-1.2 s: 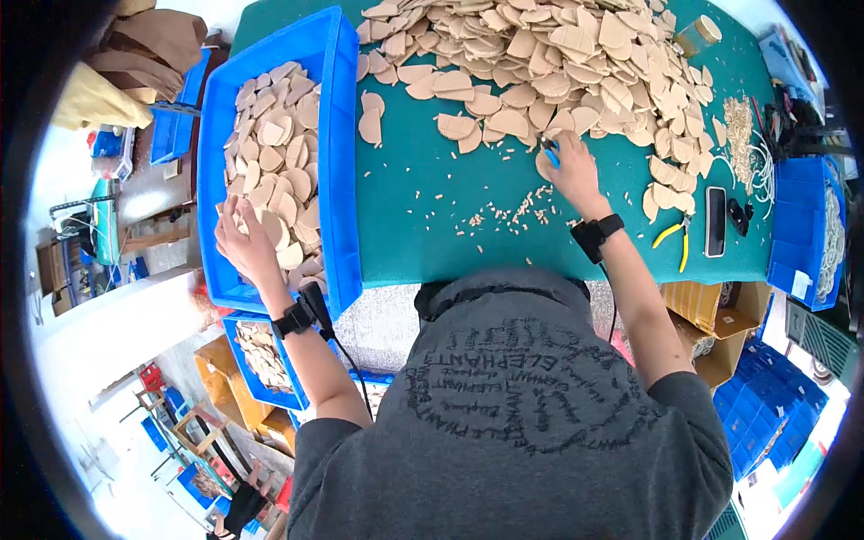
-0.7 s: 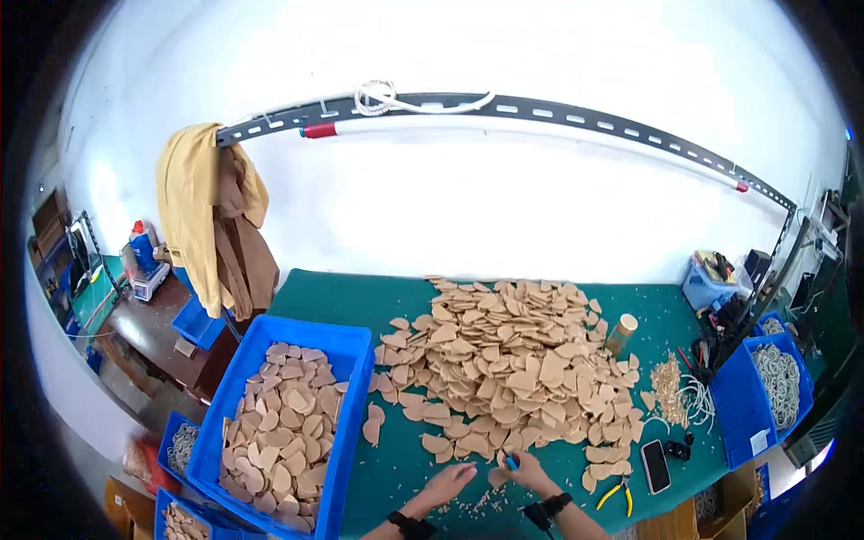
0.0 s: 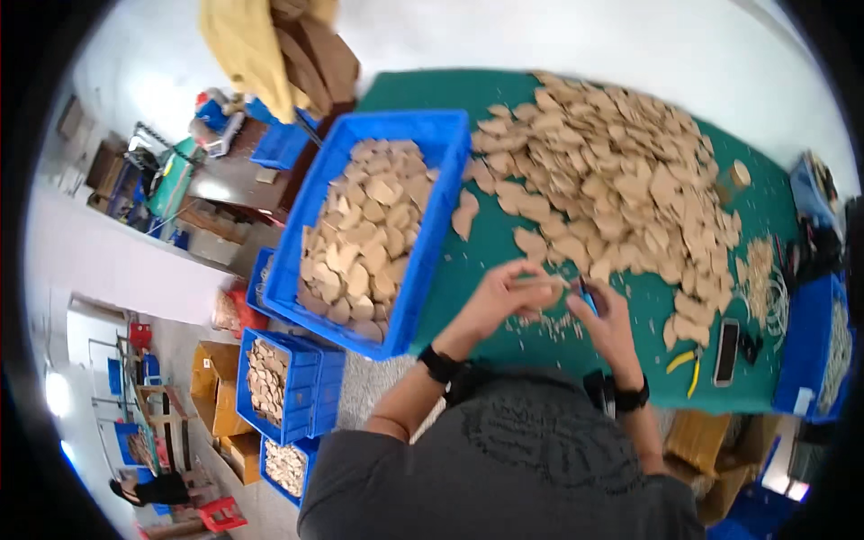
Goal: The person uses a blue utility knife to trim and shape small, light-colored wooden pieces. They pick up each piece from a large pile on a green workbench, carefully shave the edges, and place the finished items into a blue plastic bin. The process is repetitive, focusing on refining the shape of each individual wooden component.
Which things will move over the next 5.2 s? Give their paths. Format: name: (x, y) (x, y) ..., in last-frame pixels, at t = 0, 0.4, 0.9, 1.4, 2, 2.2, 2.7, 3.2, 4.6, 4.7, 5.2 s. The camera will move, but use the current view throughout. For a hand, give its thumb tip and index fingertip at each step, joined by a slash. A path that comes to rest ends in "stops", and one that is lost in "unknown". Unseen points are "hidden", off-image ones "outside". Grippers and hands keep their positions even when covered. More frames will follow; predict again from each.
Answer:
blue-handled cutting tool: (587, 297) (580, 317) (577, 319) (578, 314) (577, 311) (576, 310) (591, 314) (595, 306) (580, 308) stops
half-round wooden piece: (536, 285) (539, 299) (535, 300) (536, 295) (536, 292) (535, 292) (398, 272) hidden hidden hidden hidden
half-round wooden piece: (529, 242) (529, 242) (529, 242) (529, 242) (529, 242) (529, 242) (529, 242) (533, 249) (541, 289) stops
left hand: (547, 289)/(548, 276) (552, 300)/(551, 282) (553, 304)/(552, 285) (554, 299)/(553, 280) (555, 296)/(553, 279) (550, 295)/(549, 283) (394, 250)/(394, 253) (533, 261)/(529, 234) (555, 288)/(555, 275) stops
right hand: (570, 299)/(574, 285) (560, 322)/(567, 304) (557, 324)/(565, 305) (558, 319)/(563, 303) (561, 314)/(565, 303) (564, 313)/(567, 306) (578, 314)/(578, 314) (582, 306)/(584, 302) (563, 312)/(568, 297) stops

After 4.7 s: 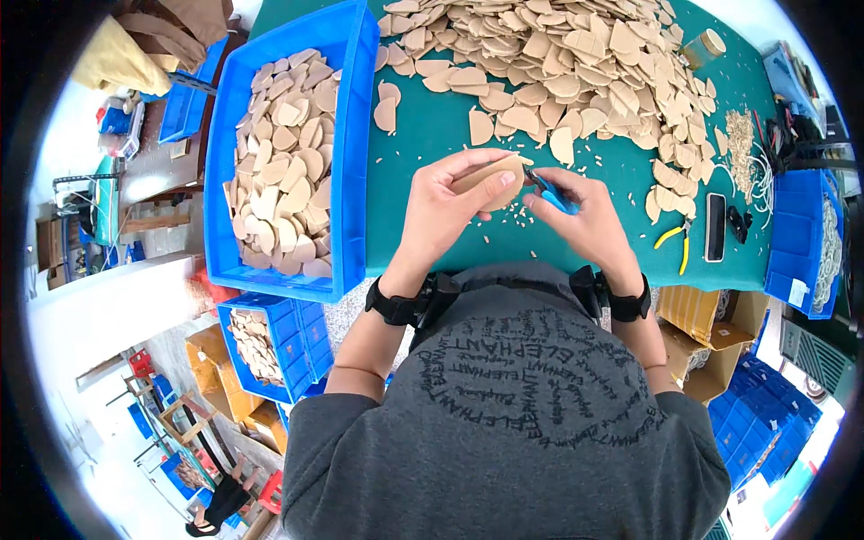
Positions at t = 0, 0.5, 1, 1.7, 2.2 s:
blue-handled cutting tool: (548, 193) (548, 193) (547, 190) (562, 185) (567, 206)
half-round wooden piece: (491, 178) (490, 178) (489, 175) (484, 177) (477, 216)
left hand: (510, 177)/(508, 157) (510, 178)/(506, 156) (513, 180)/(507, 158) (511, 178)/(502, 165) (479, 166)/(480, 213)
right hand: (527, 202)/(531, 179) (526, 203)/(528, 179) (529, 199)/(528, 183) (544, 188)/(544, 183) (550, 209)/(548, 202)

